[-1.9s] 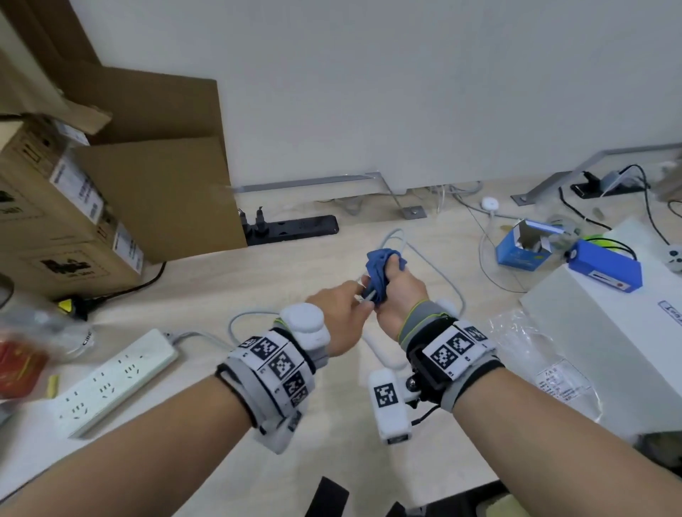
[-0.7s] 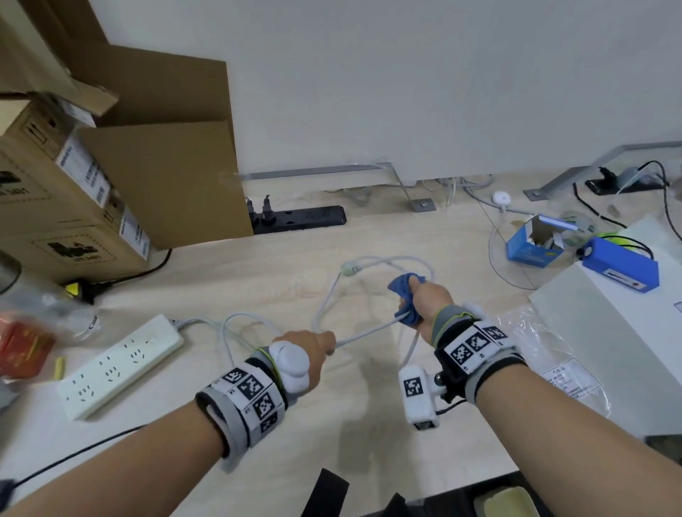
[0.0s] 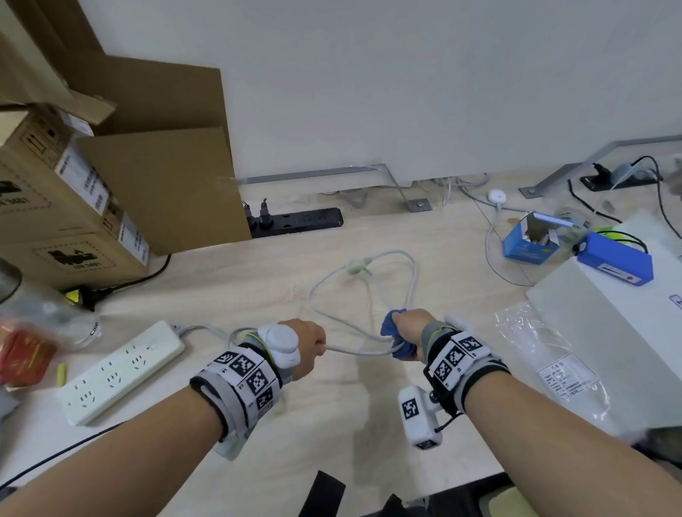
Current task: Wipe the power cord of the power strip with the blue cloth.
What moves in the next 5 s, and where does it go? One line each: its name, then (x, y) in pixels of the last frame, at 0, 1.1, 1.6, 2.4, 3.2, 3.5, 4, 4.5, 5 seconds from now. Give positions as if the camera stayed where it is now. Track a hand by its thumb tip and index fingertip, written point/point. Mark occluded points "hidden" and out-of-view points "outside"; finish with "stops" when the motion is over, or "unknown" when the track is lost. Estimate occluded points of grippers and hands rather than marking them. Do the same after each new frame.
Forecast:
blue cloth: (395, 333) (405, 320) (410, 318) (412, 322) (371, 276) (384, 258) (350, 254) (387, 257) (383, 237)
light grey power cord with plug: (358, 351) (361, 373) (360, 355) (360, 329) (356, 310) (324, 300) (343, 275) (356, 299) (352, 293)
left hand: (318, 344)/(320, 349) (343, 316)/(340, 303) (338, 274)/(328, 255) (328, 275)/(323, 242) (353, 307)/(327, 320) (275, 315)/(265, 316) (340, 269)/(341, 280) (332, 319)/(298, 329) (324, 313)/(326, 300)
right hand: (394, 315)/(396, 323) (411, 315)/(412, 328) (418, 314)/(414, 322) (415, 318)/(413, 333) (388, 268)/(369, 274) (395, 242)/(389, 248) (361, 242)/(348, 252) (392, 251)/(383, 252) (394, 221)/(379, 231)

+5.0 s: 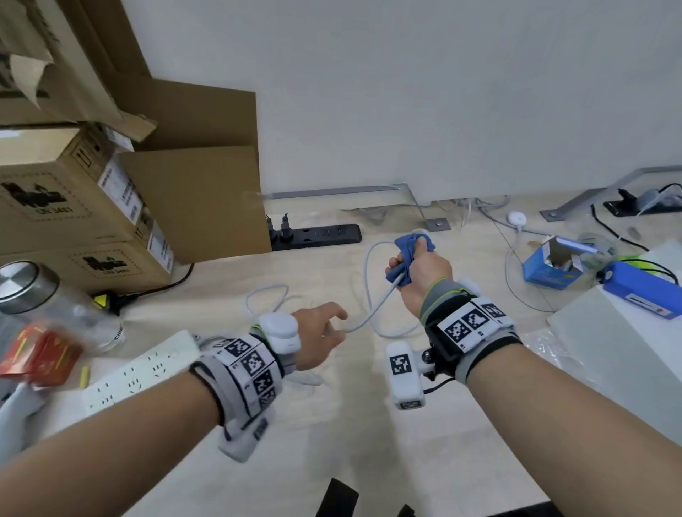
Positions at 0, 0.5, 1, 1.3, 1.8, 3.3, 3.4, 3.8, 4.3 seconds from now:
blue cloth: (405, 258) (367, 275) (391, 284) (416, 279) (396, 261) hidden (395, 274) (389, 263) (380, 273)
light grey power cord with plug: (372, 312) (360, 295) (379, 325) (353, 335) (375, 309) (359, 323) (350, 323) (341, 319) (369, 301)
left hand: (344, 331)/(346, 318) (360, 294)/(360, 301) (370, 343)/(343, 352) (314, 362)/(281, 366) (367, 327)/(373, 338) (338, 347)/(303, 355) (327, 347)/(292, 352) (318, 359)/(319, 337) (372, 309)/(339, 331)
right hand: (417, 242)/(401, 251) (370, 264)/(359, 274) (388, 274)/(388, 276) (412, 267)/(416, 269) (405, 261)/(396, 255) unknown

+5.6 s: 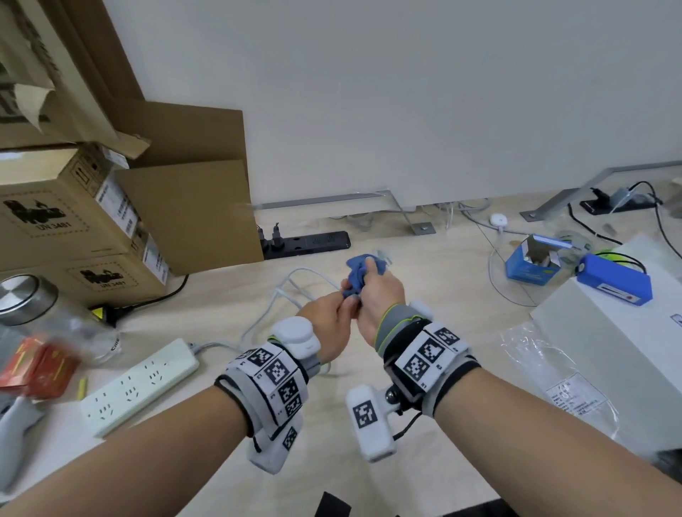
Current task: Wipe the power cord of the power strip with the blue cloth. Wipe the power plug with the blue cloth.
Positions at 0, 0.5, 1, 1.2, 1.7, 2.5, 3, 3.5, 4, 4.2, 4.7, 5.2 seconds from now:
blue cloth: (359, 272) (372, 286) (349, 305) (340, 314) (391, 287) (373, 273) (389, 272) (378, 270) (387, 272) (380, 271) stops
light grey power cord with plug: (347, 294) (351, 331) (335, 320) (331, 312) (328, 286) (362, 301) (370, 288) (363, 286) (362, 270) (356, 269) (363, 278) (361, 269)
left hand: (351, 296)/(350, 317) (337, 349)/(301, 360) (335, 319)/(343, 349) (323, 318)/(333, 326) (315, 294)/(331, 300) (359, 305)/(368, 328) (363, 305)/(349, 329) (359, 307)/(355, 319) (354, 280)/(357, 297) (346, 274)/(357, 293) (351, 274)/(345, 300) (356, 268)/(348, 297)
right hand: (367, 260)/(353, 272) (380, 272)/(373, 283) (356, 288)/(344, 296) (343, 299)/(339, 309) (393, 276)/(394, 292) (362, 274)/(362, 241) (397, 245)/(363, 260) (365, 264)/(359, 271) (413, 247)/(361, 264) (405, 245)/(364, 247) (377, 237)/(366, 263) (372, 262)/(364, 255)

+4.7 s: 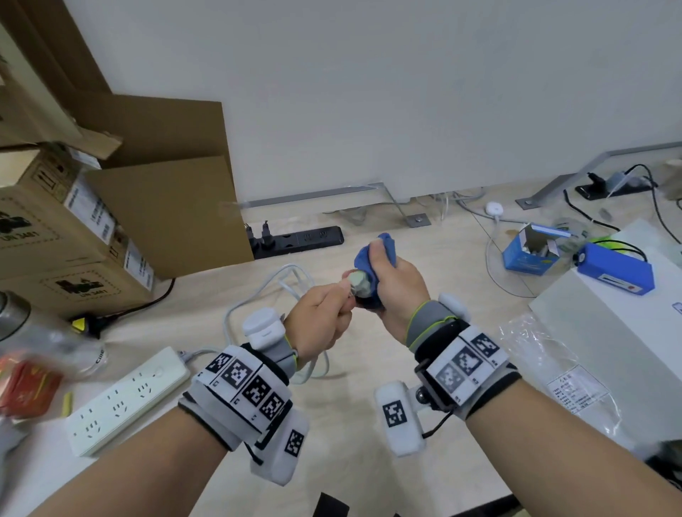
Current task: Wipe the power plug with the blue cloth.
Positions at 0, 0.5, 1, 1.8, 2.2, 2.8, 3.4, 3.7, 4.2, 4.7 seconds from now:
blue cloth: (373, 267) (375, 271) (391, 264) (374, 275) (386, 286) (388, 266) (366, 264) (370, 263) (389, 250) (365, 259)
light grey power cord with plug: (358, 282) (356, 273) (357, 269) (362, 267) (376, 280) (372, 275) (318, 261) (324, 268) (382, 278) (311, 270)
left hand: (345, 278)/(340, 307) (351, 271)/(343, 304) (338, 265)/(331, 296) (362, 275)/(363, 312) (379, 293)/(367, 317) (377, 292)/(368, 308) (371, 294)/(361, 313) (377, 288)/(365, 311) (382, 298)/(364, 313) (368, 294)/(361, 307)
right hand: (372, 237)/(361, 265) (368, 264)/(359, 257) (412, 242)/(377, 245) (371, 248)/(361, 238) (379, 261)/(376, 270) (383, 254)/(377, 242) (375, 259)/(363, 243) (367, 251)/(364, 239) (401, 230)/(371, 242) (371, 258)/(368, 240)

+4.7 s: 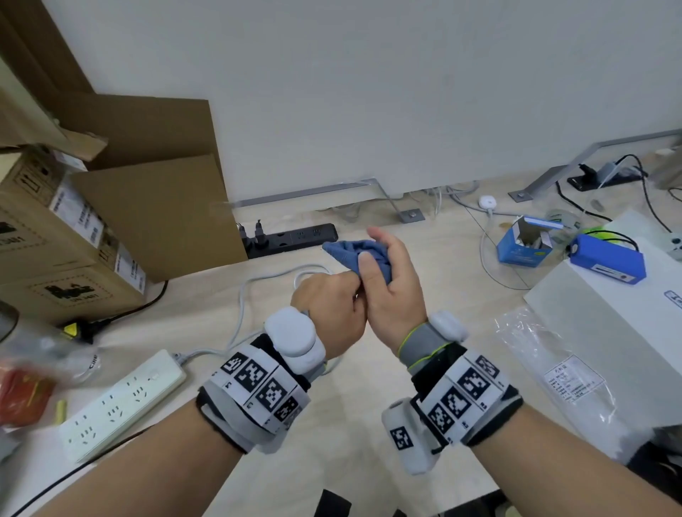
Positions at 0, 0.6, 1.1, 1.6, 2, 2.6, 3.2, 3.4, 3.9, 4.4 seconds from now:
blue cloth: (357, 256) (360, 258) (382, 246) (357, 254) (384, 243) (361, 249) (366, 251) (352, 248) (372, 247) (349, 238)
light grey power cord with plug: (304, 269) (302, 267) (347, 261) (307, 266) (352, 260) (354, 261) (349, 255) (337, 251) (350, 256) (340, 259)
left hand: (361, 291)/(355, 305) (349, 290)/(344, 290) (343, 271)/(348, 291) (355, 277)/(355, 300) (355, 277)/(341, 294) (353, 282)/(341, 289) (348, 267)/(341, 282) (337, 255)/(343, 276) (335, 254)/(340, 289) (339, 259)/(335, 289)
right hand: (364, 255)/(360, 237) (351, 254)/(350, 244) (399, 230)/(382, 240) (355, 237)/(349, 254) (399, 210)/(356, 222) (368, 242)/(342, 243) (372, 229)/(348, 246) (367, 225)/(340, 227) (385, 218)/(354, 235) (353, 236)/(338, 250)

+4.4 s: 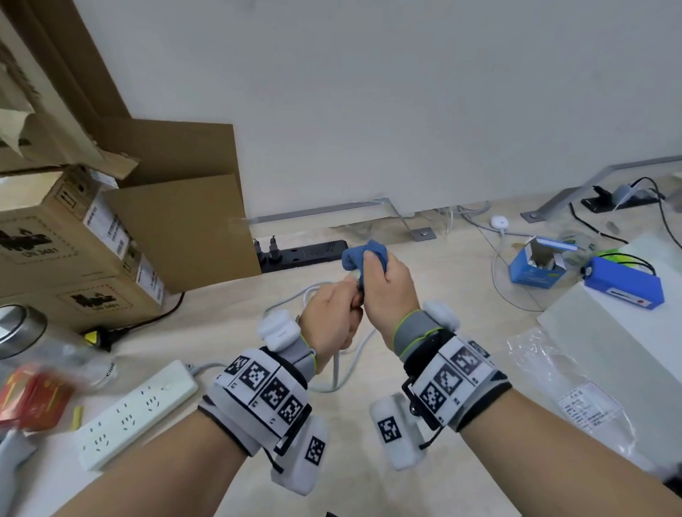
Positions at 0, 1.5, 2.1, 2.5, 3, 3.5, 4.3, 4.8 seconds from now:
blue cloth: (362, 257) (403, 254) (393, 258) (371, 256) (357, 262) (392, 247) (372, 256) (397, 241)
light grey power cord with plug: (354, 277) (379, 276) (382, 271) (368, 280) (293, 290) (364, 266) (358, 265) (378, 264)
left hand: (352, 277)/(348, 306) (377, 295)/(369, 312) (383, 290)/(373, 302) (368, 286)/(361, 302) (356, 293)/(356, 295) (349, 269)/(365, 292) (361, 270)/(365, 295) (374, 281)/(371, 301)
right hand: (366, 255)/(352, 268) (415, 230)/(387, 238) (405, 235)/(378, 248) (378, 247)/(367, 262) (359, 259)/(357, 241) (400, 224)/(378, 227) (375, 232)/(362, 227) (407, 213)/(376, 227)

